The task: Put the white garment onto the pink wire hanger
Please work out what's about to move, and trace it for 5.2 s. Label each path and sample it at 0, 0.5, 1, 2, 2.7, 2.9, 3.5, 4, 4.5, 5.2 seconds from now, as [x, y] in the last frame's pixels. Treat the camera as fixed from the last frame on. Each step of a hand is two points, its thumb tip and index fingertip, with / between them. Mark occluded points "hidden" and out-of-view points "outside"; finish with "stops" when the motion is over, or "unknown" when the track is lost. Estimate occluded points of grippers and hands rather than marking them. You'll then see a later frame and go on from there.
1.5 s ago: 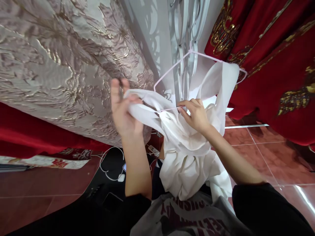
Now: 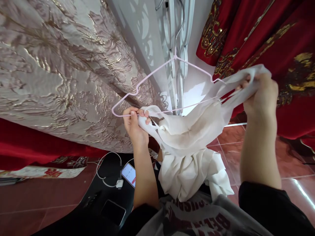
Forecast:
white garment: [191, 144] [189, 146] [190, 148] [187, 149] [190, 145] [191, 145] [184, 146] stops
pink wire hanger: [175, 85] [181, 87] [188, 86] [180, 86] [177, 86] [178, 85] [177, 82] [180, 82] [180, 83] [179, 86]
left hand: [136, 109]/[137, 112] [143, 112]/[144, 114] [148, 110]/[148, 113] [145, 82]/[150, 84] [143, 82]/[149, 84] [144, 83]/[151, 83] [151, 91]/[146, 84] [153, 111]/[135, 101] [146, 100]/[147, 99] [144, 111]/[143, 109]
right hand: [251, 72]/[249, 83] [217, 91]/[217, 80] [231, 97]/[224, 97] [229, 99]/[228, 101] [233, 76]/[231, 67] [242, 78]/[239, 66] [215, 131]/[220, 114] [176, 109]/[173, 108] [178, 109]/[174, 110] [180, 113]/[174, 111]

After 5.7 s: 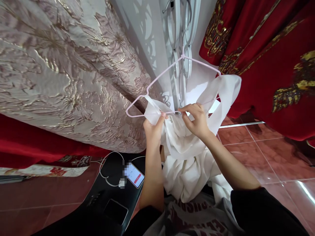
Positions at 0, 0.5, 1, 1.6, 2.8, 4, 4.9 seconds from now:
pink wire hanger: [182, 87] [183, 87] [177, 86] [178, 87] [182, 87] [183, 83] [181, 79]
left hand: [165, 114]/[162, 114] [132, 109]/[133, 99] [144, 114]/[146, 110] [147, 114]/[150, 116] [152, 112]/[153, 114] [148, 92]/[142, 107] [152, 95]/[145, 94]
right hand: [185, 113]/[178, 113] [186, 114]/[179, 114] [179, 118]/[172, 113] [211, 94]/[211, 96] [217, 110]/[219, 115] [239, 99]/[244, 89] [206, 82]/[199, 86]

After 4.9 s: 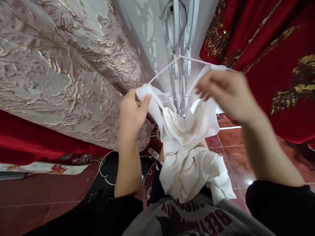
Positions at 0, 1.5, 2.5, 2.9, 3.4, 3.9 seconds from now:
white garment: [186, 144] [185, 145] [185, 149] [179, 150] [187, 149] [189, 144]
pink wire hanger: [180, 80] [178, 88] [187, 87] [188, 87] [183, 85] [183, 86]
left hand: [151, 96]/[144, 95] [112, 118]/[139, 126] [128, 116]/[149, 122] [127, 109]/[116, 99] [150, 92]/[155, 91] [152, 92]/[157, 91]
right hand: [204, 83]/[197, 87] [217, 89]/[218, 100] [199, 104]/[200, 102] [196, 107]/[201, 106] [234, 102]/[240, 99] [233, 70]/[233, 74]

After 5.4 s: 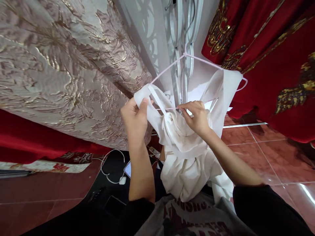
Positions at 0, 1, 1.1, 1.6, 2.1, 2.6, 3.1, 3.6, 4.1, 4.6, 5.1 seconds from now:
pink wire hanger: [187, 83] [189, 83] [188, 83] [182, 85] [180, 85] [180, 86] [187, 85] [192, 83] [187, 86] [181, 82] [184, 83]
left hand: [148, 98]/[151, 98] [124, 105]/[122, 101] [138, 110]/[137, 107] [148, 110]/[152, 115] [147, 110]/[151, 115] [146, 110]/[150, 114] [152, 111]/[155, 116] [147, 115]/[148, 115] [142, 92]/[143, 103] [144, 86]/[144, 98] [150, 87]/[147, 100]
right hand: [182, 109]/[177, 109] [185, 108]/[181, 109] [184, 109]/[179, 109] [244, 87]/[236, 88] [220, 89]/[219, 97] [278, 83]/[275, 81] [249, 100]/[247, 90] [203, 102]/[204, 108] [198, 107]/[198, 113] [245, 89]/[239, 88] [246, 45]/[233, 76]

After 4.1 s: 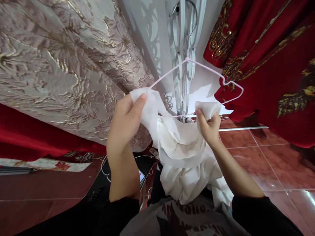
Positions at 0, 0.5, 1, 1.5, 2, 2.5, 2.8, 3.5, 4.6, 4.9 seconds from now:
white garment: [185, 151] [190, 147] [188, 146] [186, 145] [186, 145] [186, 145] [186, 150] [189, 149] [190, 149] [193, 149]
pink wire hanger: [188, 89] [183, 85] [186, 87] [188, 82] [189, 85] [188, 87] [180, 89] [181, 89] stops
left hand: [144, 94]/[146, 105] [147, 89]/[147, 100] [153, 89]/[149, 102] [162, 108]/[151, 98] [160, 103]/[160, 100] [127, 113]/[128, 106] [151, 112]/[155, 114] [152, 112]/[155, 116] [153, 113]/[156, 116] [155, 113]/[157, 116]
right hand: [199, 110]/[199, 116] [246, 93]/[240, 92] [246, 51]/[234, 81] [181, 108]/[178, 105] [186, 114]/[179, 113] [188, 115]/[181, 114] [186, 119]/[178, 115] [241, 79]/[234, 89] [250, 85]/[251, 92] [271, 101]/[256, 102]

